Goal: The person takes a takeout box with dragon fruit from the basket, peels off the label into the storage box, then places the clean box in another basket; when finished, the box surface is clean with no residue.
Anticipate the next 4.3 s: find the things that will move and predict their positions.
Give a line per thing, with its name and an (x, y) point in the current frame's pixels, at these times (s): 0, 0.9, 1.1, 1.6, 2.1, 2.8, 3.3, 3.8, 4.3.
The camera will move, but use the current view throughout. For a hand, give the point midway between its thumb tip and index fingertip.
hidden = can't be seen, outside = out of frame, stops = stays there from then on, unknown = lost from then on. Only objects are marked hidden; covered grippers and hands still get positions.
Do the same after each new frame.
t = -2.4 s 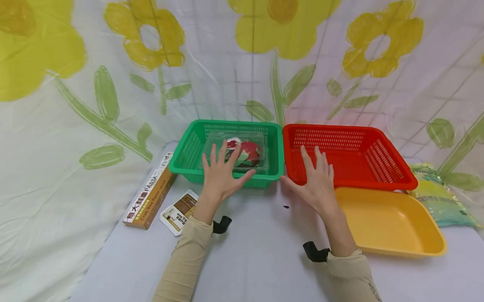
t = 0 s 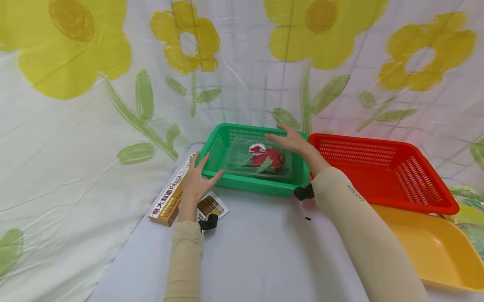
clear takeout box with dragon fruit: (259, 158) (259, 158) (259, 158) (252, 157) (245, 154) (242, 152) (243, 152) (244, 152) (254, 147)
round red and white label sticker: (257, 149) (257, 149) (257, 149) (249, 150) (241, 147) (236, 145) (238, 145) (238, 145) (249, 135)
right hand: (270, 130) (271, 144) (275, 145) (269, 154) (261, 148) (261, 133) (260, 137) (261, 137) (275, 131)

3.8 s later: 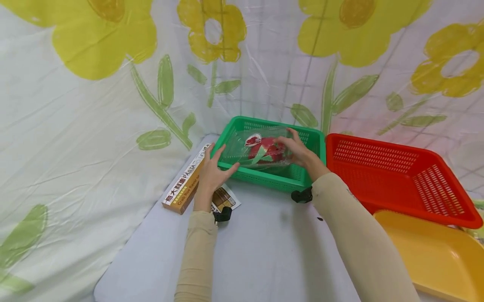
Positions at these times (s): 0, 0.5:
clear takeout box with dragon fruit: (259, 148) (269, 143)
round red and white label sticker: (253, 140) (266, 131)
right hand: (278, 133) (294, 128)

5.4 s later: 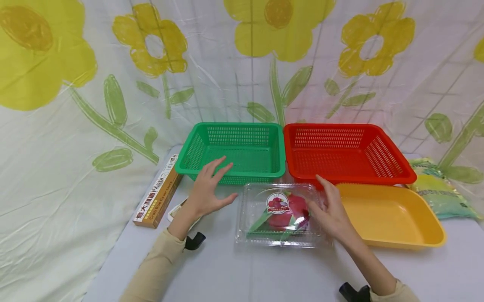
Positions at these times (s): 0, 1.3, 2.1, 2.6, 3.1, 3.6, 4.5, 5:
round red and white label sticker: (278, 203) (278, 203) (277, 203) (279, 200) (290, 192) (318, 185) (349, 189) (354, 200)
left hand: (232, 178) (268, 209) (265, 207) stops
right hand: (308, 189) (285, 198) (280, 199) (282, 197) (297, 190) (325, 183) (356, 186) (359, 196)

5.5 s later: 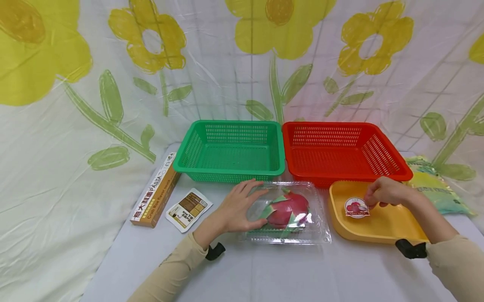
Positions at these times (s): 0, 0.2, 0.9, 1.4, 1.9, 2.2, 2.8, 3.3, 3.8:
left hand: (264, 206) (264, 206) (264, 206) (264, 205) (263, 205) (260, 204) (253, 199) (251, 199) (249, 197)
right hand: (362, 204) (364, 203) (363, 196) (352, 187) (335, 187) (324, 190) (310, 195) stops

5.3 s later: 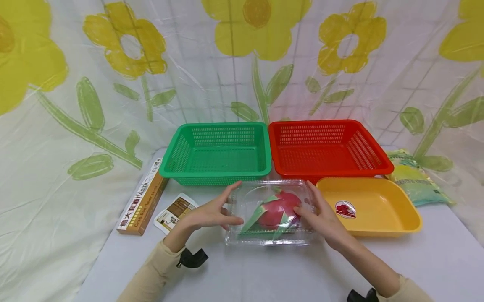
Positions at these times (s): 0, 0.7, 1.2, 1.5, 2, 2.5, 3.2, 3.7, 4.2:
clear takeout box with dragon fruit: (272, 212) (282, 201) (298, 176) (306, 160) (315, 147) (317, 143) (322, 143) (325, 150) (324, 152)
left hand: (238, 200) (245, 189) (259, 161) (267, 146) (278, 132) (282, 127) (291, 132) (297, 142) (297, 145)
right hand: (299, 195) (310, 183) (327, 156) (333, 142) (337, 129) (341, 124) (347, 127) (350, 136) (346, 139)

